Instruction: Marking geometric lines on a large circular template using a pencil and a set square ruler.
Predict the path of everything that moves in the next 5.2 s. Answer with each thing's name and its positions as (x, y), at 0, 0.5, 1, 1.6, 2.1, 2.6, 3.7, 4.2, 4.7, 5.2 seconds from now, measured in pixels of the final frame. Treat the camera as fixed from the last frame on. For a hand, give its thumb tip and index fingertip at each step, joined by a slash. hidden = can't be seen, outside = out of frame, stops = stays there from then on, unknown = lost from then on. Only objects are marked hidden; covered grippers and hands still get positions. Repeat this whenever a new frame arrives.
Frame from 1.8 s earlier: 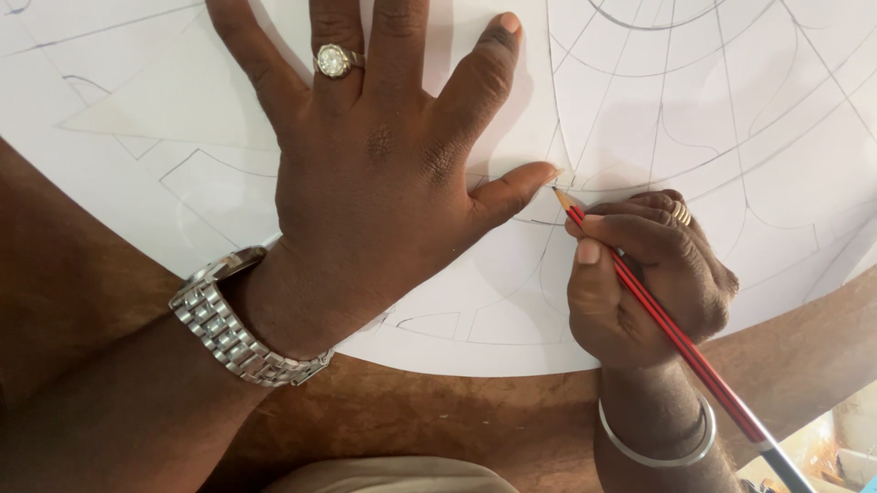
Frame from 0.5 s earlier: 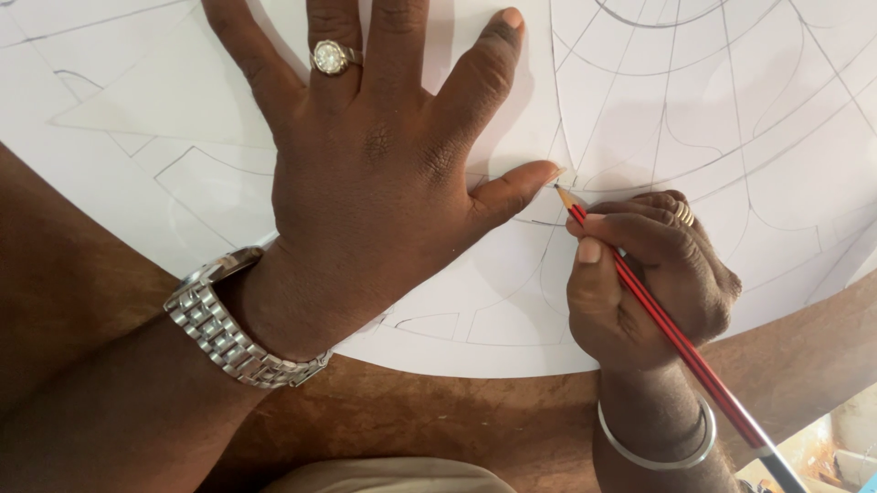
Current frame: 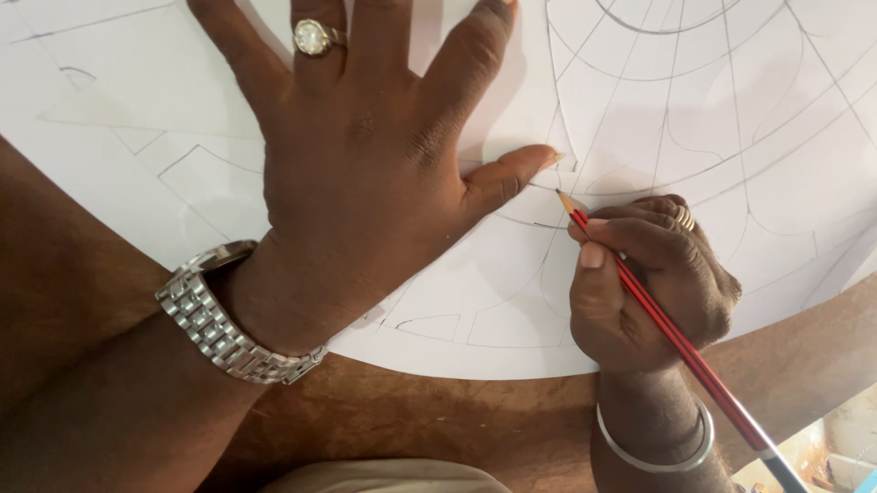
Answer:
red pencil: (681, 344) (679, 341) (676, 339) (681, 346) (677, 341) (724, 351) stops
translucent set square template: (215, 82) (206, 85) (211, 89) (211, 90) (222, 88) (243, 100) (250, 97) stops
left hand: (514, 183)/(485, 19) (515, 180)/outside (522, 179)/outside (528, 178)/outside (536, 178)/(502, 4) (550, 183)/(512, 17) (529, 187)/(518, 19) (538, 189)/(518, 21) (529, 192)/(523, 15) (538, 181)/(516, 30)
right hand: (592, 223)/(603, 222) (596, 219)/(605, 218) (592, 218)/(603, 216) (594, 224)/(606, 226) (592, 218)/(605, 216) (639, 237)/(644, 231) (632, 232)/(637, 226) (633, 231)/(640, 226) (629, 225)/(637, 221) (624, 222)/(634, 222)

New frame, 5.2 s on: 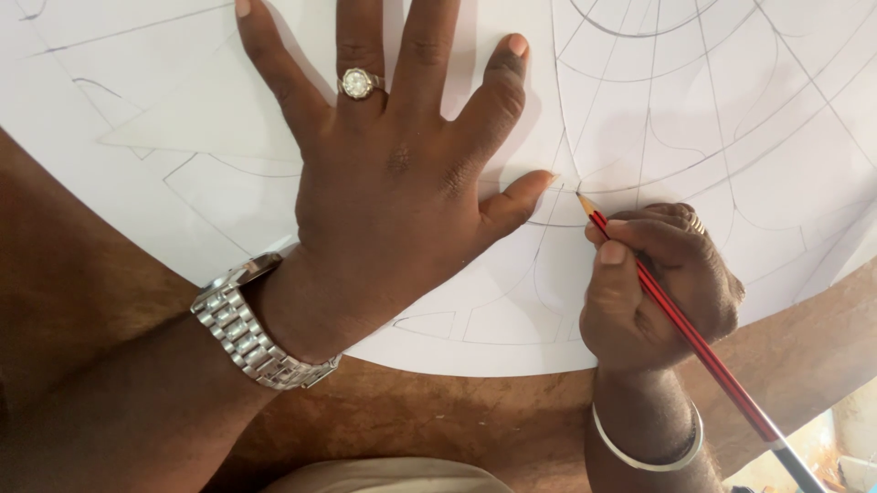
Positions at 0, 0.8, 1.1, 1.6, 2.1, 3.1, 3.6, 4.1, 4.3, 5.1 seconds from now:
red pencil: (700, 344) (692, 342) (706, 343) (695, 340) (694, 339) (696, 328) (696, 332) (705, 332) (793, 275) (522, 318)
translucent set square template: (258, 110) (262, 110) (260, 109) (240, 91) (240, 93) (241, 91) (244, 86) (247, 89) (234, 83) (251, 103)
large circular white paper sheet: (529, 131) (529, 131) (529, 131) (529, 131) (529, 131) (529, 131) (529, 131) (529, 131) (529, 131) (626, 116)
left hand: (529, 188)/(507, 47) (548, 186)/(503, 50) (551, 187)/(503, 50) (535, 162)/outside (535, 172)/(484, 28) (529, 175)/(491, 23) (535, 173)/(492, 21) (563, 156)/(491, 16) (555, 160)/(493, 22) unknown
right hand: (610, 227)/(620, 226) (605, 225)/(620, 226) (620, 228)/(626, 228) (609, 224)/(619, 225) (615, 215)/(620, 221) (629, 204)/(634, 209) (618, 207)/(623, 212) (685, 249)/(686, 214) (769, 213)/(814, 180) (488, 269)/(561, 238)

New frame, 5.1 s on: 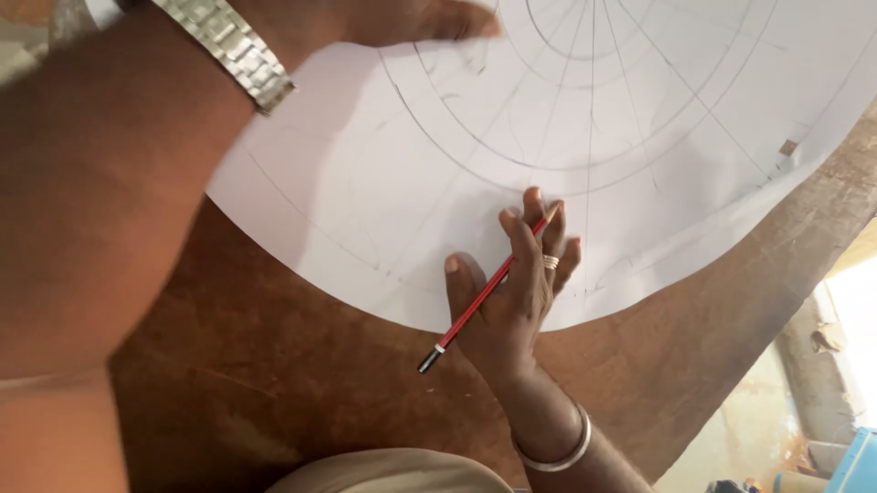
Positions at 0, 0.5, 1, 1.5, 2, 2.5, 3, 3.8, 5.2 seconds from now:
red pencil: (491, 288) (521, 323) (621, 248) (640, 251) (644, 260) (645, 261) (646, 260) (637, 262) (636, 257)
translucent set square template: (289, 129) (298, 135) (295, 157) (310, 162) (312, 163) (307, 161) (309, 156) (305, 148) (301, 140)
right hand: (460, 255)/(509, 217) (485, 288)/(516, 247) (585, 222)/(589, 181) (577, 211)/(585, 195) (563, 203)/(580, 197) (566, 201)/(582, 197) (567, 199)/(582, 195) (557, 203)/(573, 198) (554, 195)/(568, 193)

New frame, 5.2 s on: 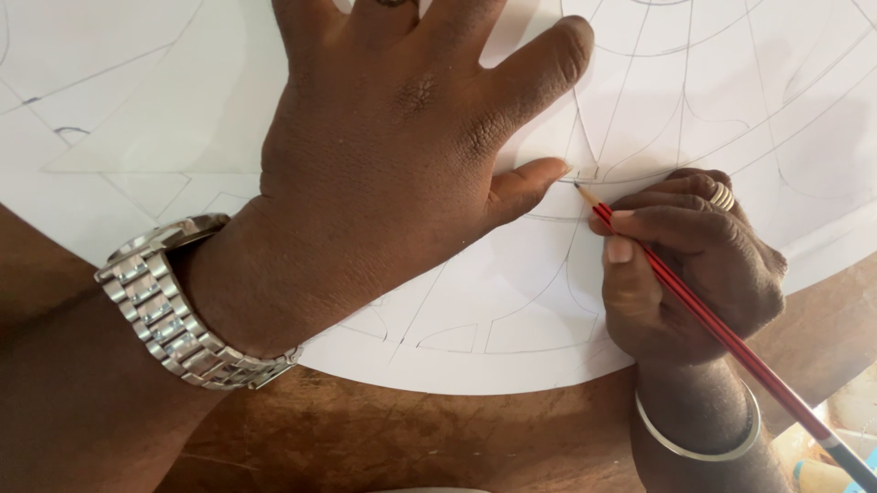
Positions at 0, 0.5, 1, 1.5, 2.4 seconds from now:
left hand: (521, 172)/(543, 50) (532, 175)/(545, 48) (543, 172)/(544, 49) (547, 171)/(546, 43) (540, 173)/(550, 38)
right hand: (612, 219)/(632, 216) (608, 219)/(629, 213) (622, 217)/(637, 213) (626, 211)/(645, 211) (637, 210)/(654, 208)

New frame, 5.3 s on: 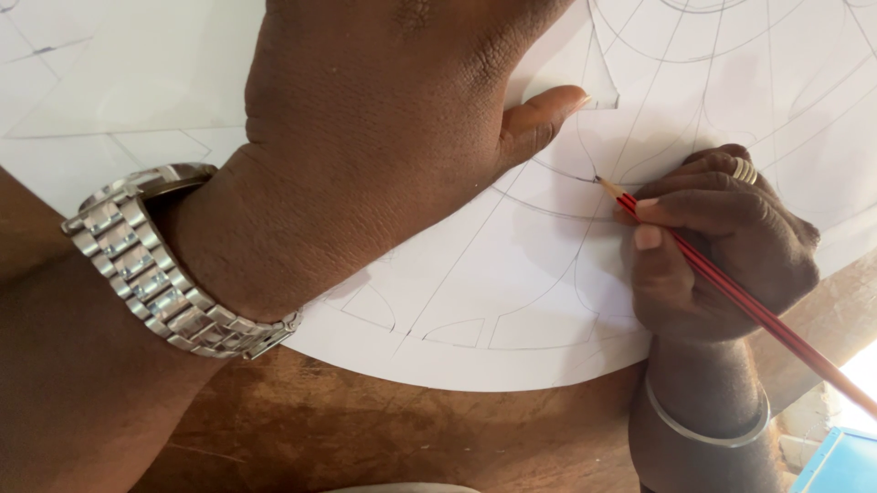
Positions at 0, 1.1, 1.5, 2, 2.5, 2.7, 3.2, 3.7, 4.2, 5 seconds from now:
red pencil: (754, 310) (756, 306) (758, 303) (762, 303) (772, 312) (781, 307) (776, 330) (775, 321) (764, 315) (761, 312)
translucent set square template: (212, 58) (207, 54) (210, 49) (214, 41) (225, 39) (229, 38) (218, 42) (240, 56) (255, 83) (254, 84)
right hand: (637, 207)/(657, 201) (639, 209)/(658, 204) (647, 203)/(665, 198) (654, 203)/(672, 197) (657, 215)/(678, 210) (671, 210)/(682, 212) (676, 222)/(684, 218) (662, 219)/(680, 218) (658, 212)/(669, 207) (654, 207)/(670, 199)

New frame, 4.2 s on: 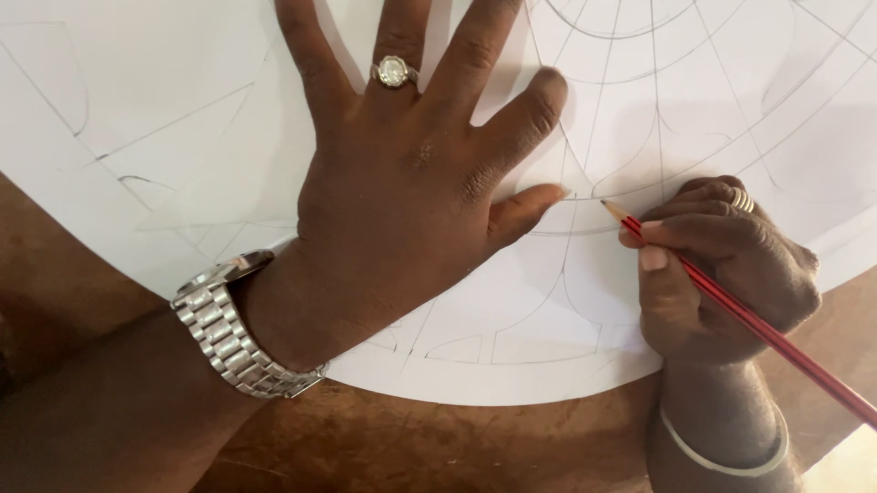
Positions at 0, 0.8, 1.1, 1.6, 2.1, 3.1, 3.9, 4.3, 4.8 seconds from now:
red pencil: (754, 323) (750, 320) (747, 315) (737, 316) (740, 316) (751, 312) (738, 313) stops
left hand: (543, 202)/(540, 86) (536, 201)/(527, 85) (527, 199)/(524, 82) (533, 194)/(524, 93) (543, 190)/(520, 102) (541, 192)/(517, 98) (527, 174)/(502, 62) stops
right hand: (641, 231)/(657, 224) (637, 227)/(656, 216) (635, 223)/(654, 212) (624, 216)/(644, 212) (627, 215)/(646, 214) (640, 213)/(652, 209) (634, 213)/(646, 208) stops

